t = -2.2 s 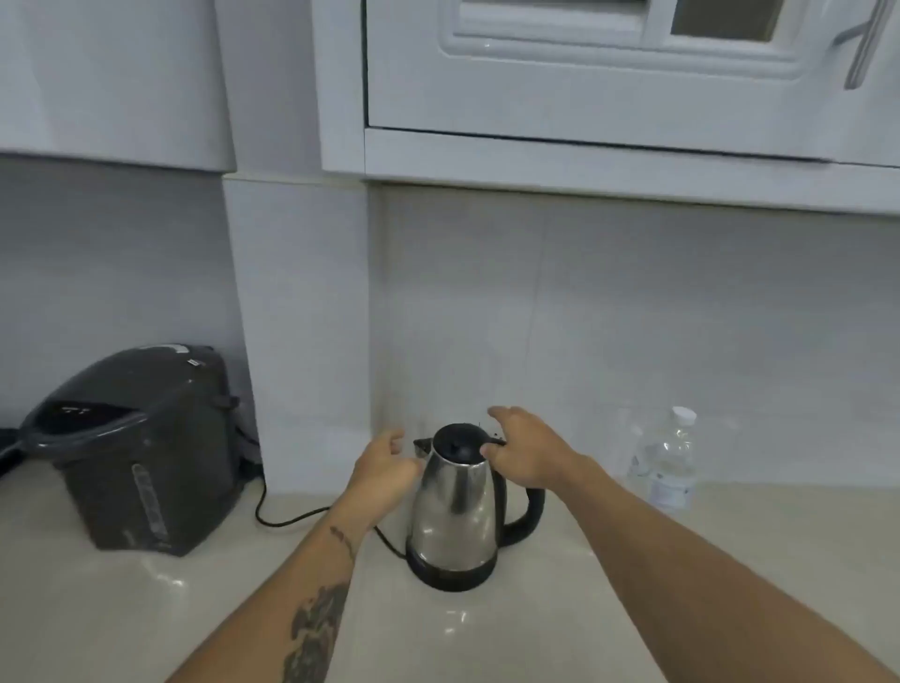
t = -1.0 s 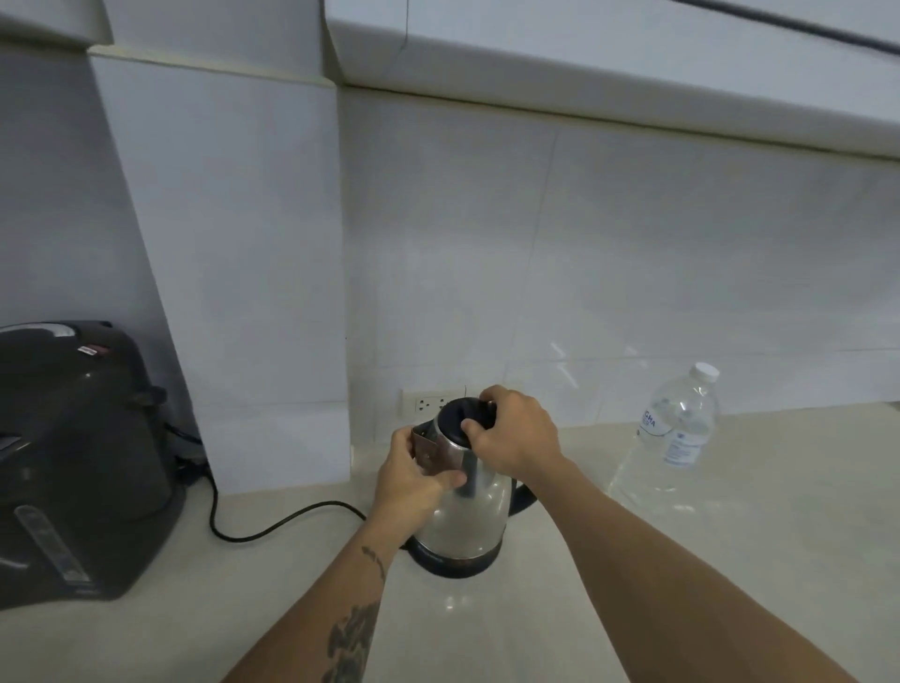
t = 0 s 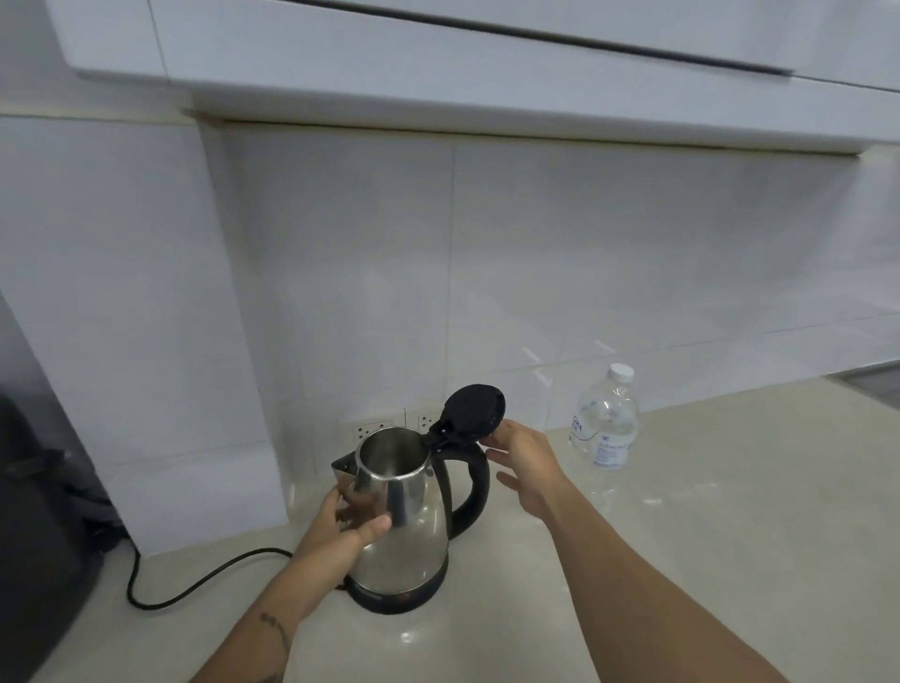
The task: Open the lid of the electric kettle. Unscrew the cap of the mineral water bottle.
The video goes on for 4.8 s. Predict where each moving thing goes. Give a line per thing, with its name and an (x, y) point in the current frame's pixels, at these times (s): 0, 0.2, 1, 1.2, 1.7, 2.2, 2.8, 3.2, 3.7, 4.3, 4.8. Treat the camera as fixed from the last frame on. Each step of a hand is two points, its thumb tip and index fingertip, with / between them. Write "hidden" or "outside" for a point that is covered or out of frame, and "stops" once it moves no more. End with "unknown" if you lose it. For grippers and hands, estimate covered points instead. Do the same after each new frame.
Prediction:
stainless steel electric kettle: (398, 524) (400, 522) (414, 514) (406, 563) outside outside outside stops
clear plastic water bottle: (602, 437) (602, 437) (602, 437) (602, 437) (602, 437) (602, 437) (602, 437) (602, 437) (608, 468) (640, 592) (648, 625)
white bottle cap: (620, 372) (620, 372) (620, 372) (620, 372) (620, 372) (620, 372) (620, 372) (620, 372) (629, 386) (681, 469) (704, 515)
left hand: (394, 515)/(361, 476) (395, 519)/(362, 477) (403, 548)/(379, 489) (395, 608)/(374, 544) outside/(374, 670) outside (409, 493)/(411, 451) (624, 392)/(623, 369) (626, 445)/(615, 420) (726, 564)/(632, 482) (737, 617)/(650, 521)
right hand: (487, 429)/(476, 426) (496, 449)/(482, 434) (498, 492)/(495, 482) (500, 531)/(495, 522) (508, 621)/(500, 608) (507, 644)/(498, 618) (661, 496)/(642, 461) (647, 390)/(641, 355) (616, 395)/(629, 385) (661, 486)/(679, 475) (694, 532)/(697, 522)

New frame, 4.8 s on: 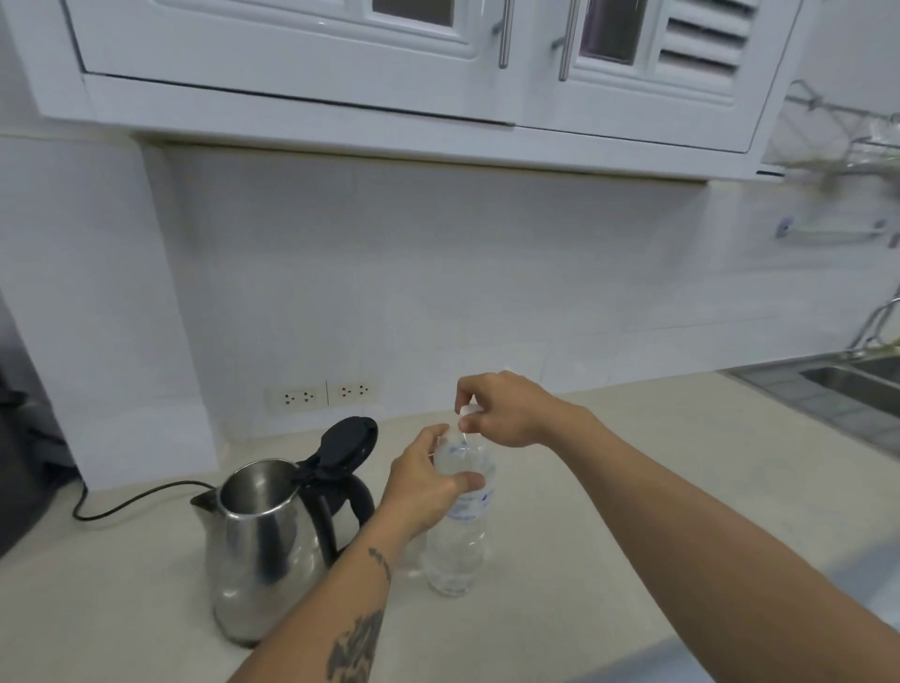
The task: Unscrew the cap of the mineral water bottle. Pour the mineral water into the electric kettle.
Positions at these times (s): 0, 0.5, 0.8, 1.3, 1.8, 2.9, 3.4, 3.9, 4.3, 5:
clear plastic water bottle: (460, 510) (462, 507) (460, 502) (458, 498) (463, 500) (473, 482) (405, 568) (406, 603) (421, 589) (424, 588)
white bottle cap: (470, 411) (474, 406) (514, 399) (531, 557) hidden hidden hidden hidden hidden hidden
left hand: (484, 476)/(453, 428) (481, 471)/(456, 425) (481, 473)/(455, 424) (486, 474)/(450, 429) (498, 470)/(452, 430) (486, 376)/(450, 366) (192, 481)/(195, 465) (240, 578)/(193, 528) (254, 583)/(229, 526) (260, 581)/(227, 527)
right hand: (460, 421)/(465, 416) (496, 406)/(459, 414) (521, 405)/(505, 391) (532, 552)/(530, 552) (505, 522)/(495, 476) (445, 445)/(499, 350) (321, 536)/(347, 407) (300, 574)/(298, 450) (308, 568)/(302, 459) (311, 570)/(304, 463)

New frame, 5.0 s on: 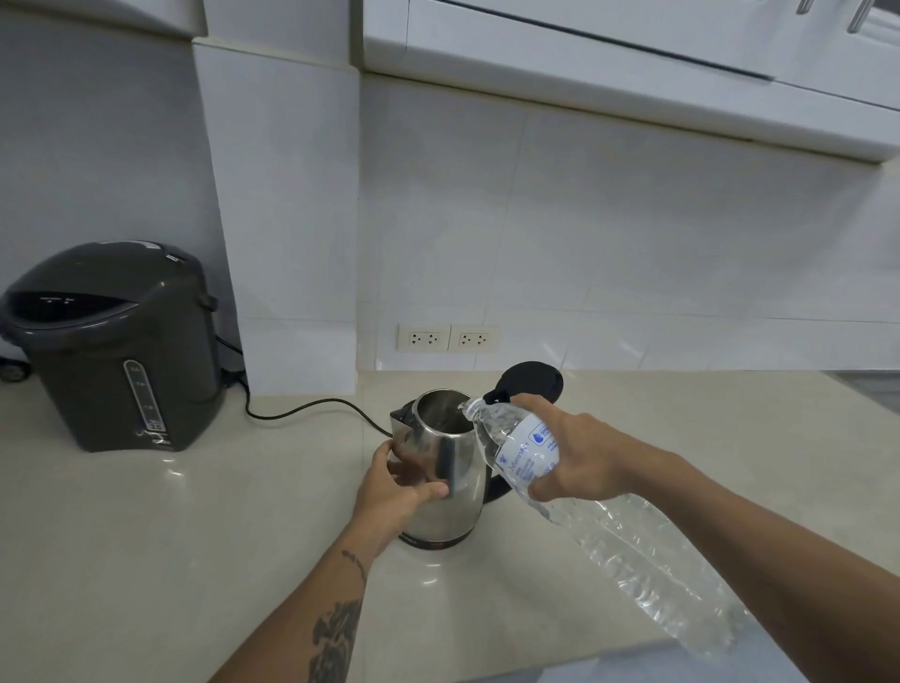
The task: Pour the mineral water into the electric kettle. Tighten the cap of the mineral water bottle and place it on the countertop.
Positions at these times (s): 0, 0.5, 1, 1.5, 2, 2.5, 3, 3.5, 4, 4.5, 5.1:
clear plastic water bottle: (602, 524) (606, 526) (611, 526) (618, 525) (620, 522) (621, 520) (623, 519) (625, 519) (608, 523) (607, 477) (681, 394)
left hand: (450, 493)/(406, 443) (449, 491)/(403, 443) (450, 491)/(402, 445) (450, 491)/(407, 449) (451, 492)/(403, 449) (451, 490)/(401, 449) (451, 491)/(401, 450) (449, 492)/(411, 458) (439, 491)/(397, 449) (453, 379)/(434, 333) (688, 348)/(639, 330)
right hand: (530, 490)/(510, 397) (534, 490)/(516, 396) (538, 490)/(519, 396) (541, 489)/(521, 394) (543, 489)/(521, 393) (543, 486)/(520, 392) (544, 485)/(520, 391) (546, 488)/(520, 393) (531, 488)/(514, 391) (563, 443)/(592, 346) (636, 393)/(684, 327)

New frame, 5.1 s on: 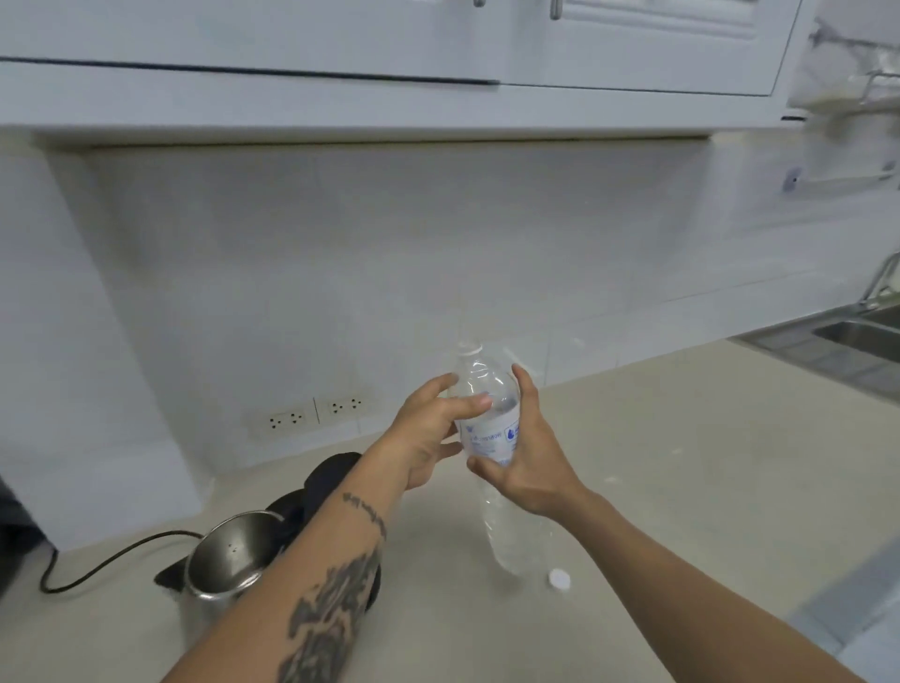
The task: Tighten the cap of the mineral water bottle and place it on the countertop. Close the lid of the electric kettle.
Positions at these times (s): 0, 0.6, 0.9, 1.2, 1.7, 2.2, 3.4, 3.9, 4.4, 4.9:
stainless steel electric kettle: (236, 599) (236, 599) (236, 599) (236, 599) (236, 599) (236, 599) (236, 599) (236, 599) (236, 599) (241, 633)
clear plastic water bottle: (502, 462) (508, 445) stops
white bottle cap: (560, 579) (560, 579) (560, 579) (559, 577) (566, 388) (515, 359) stops
left hand: (498, 403)/(467, 379) (530, 413)/(490, 382) (530, 409)/(496, 382) (528, 410)/(491, 385) (530, 413)/(490, 387) (529, 412)/(491, 386) (528, 414)/(489, 385) (448, 391)/(441, 362) (201, 507)/(210, 479) (185, 606)/(167, 542)
right hand: (469, 461)/(511, 367) (498, 454)/(529, 377) (541, 517)/(538, 465) (557, 594)/(556, 563) (566, 393)/(557, 384) (527, 363)/(499, 359) (498, 363)/(518, 359) (483, 383)/(482, 362) (339, 492)/(334, 479) (199, 553)/(222, 491)

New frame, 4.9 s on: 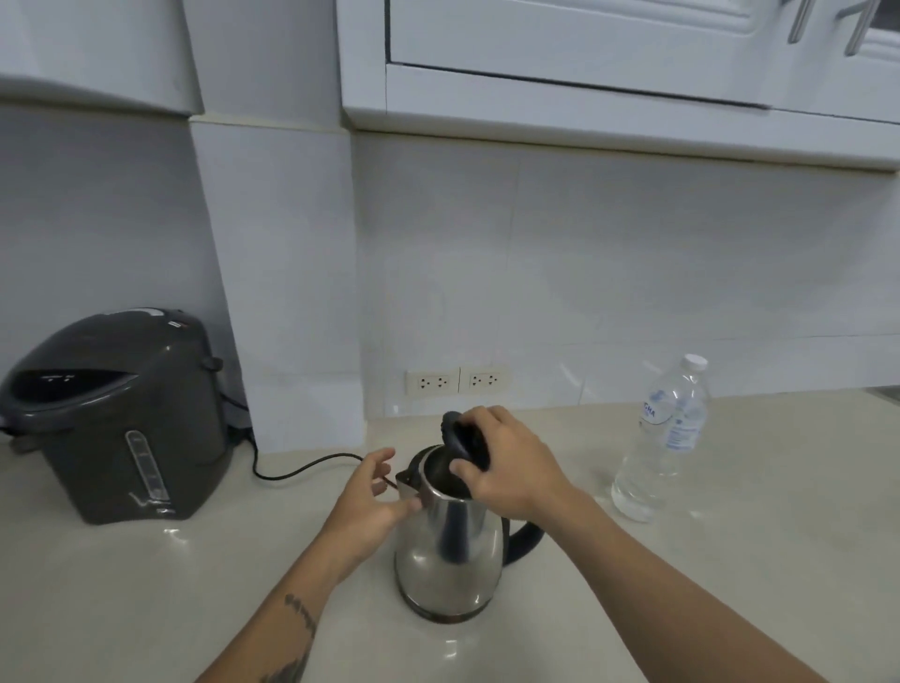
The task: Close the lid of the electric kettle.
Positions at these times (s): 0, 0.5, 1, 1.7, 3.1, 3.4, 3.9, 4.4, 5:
stainless steel electric kettle: (450, 538) (448, 538) (450, 537) (450, 536) (455, 488) (451, 432) stops
left hand: (422, 503)/(399, 453) (442, 529)/(427, 484) (439, 529)/(426, 497) (434, 528)/(423, 494) (447, 531)/(432, 474) (443, 465)/(432, 407) (450, 458)/(441, 412) (448, 456)/(435, 407) (455, 455)/(429, 414)
right hand: (452, 461)/(460, 419) (445, 465)/(456, 420) (446, 450)/(463, 448) (537, 504)/(548, 469) (535, 470)/(532, 461) (523, 422)/(522, 418) (521, 420)/(521, 415) (514, 426)/(515, 422) (514, 409)/(517, 376)

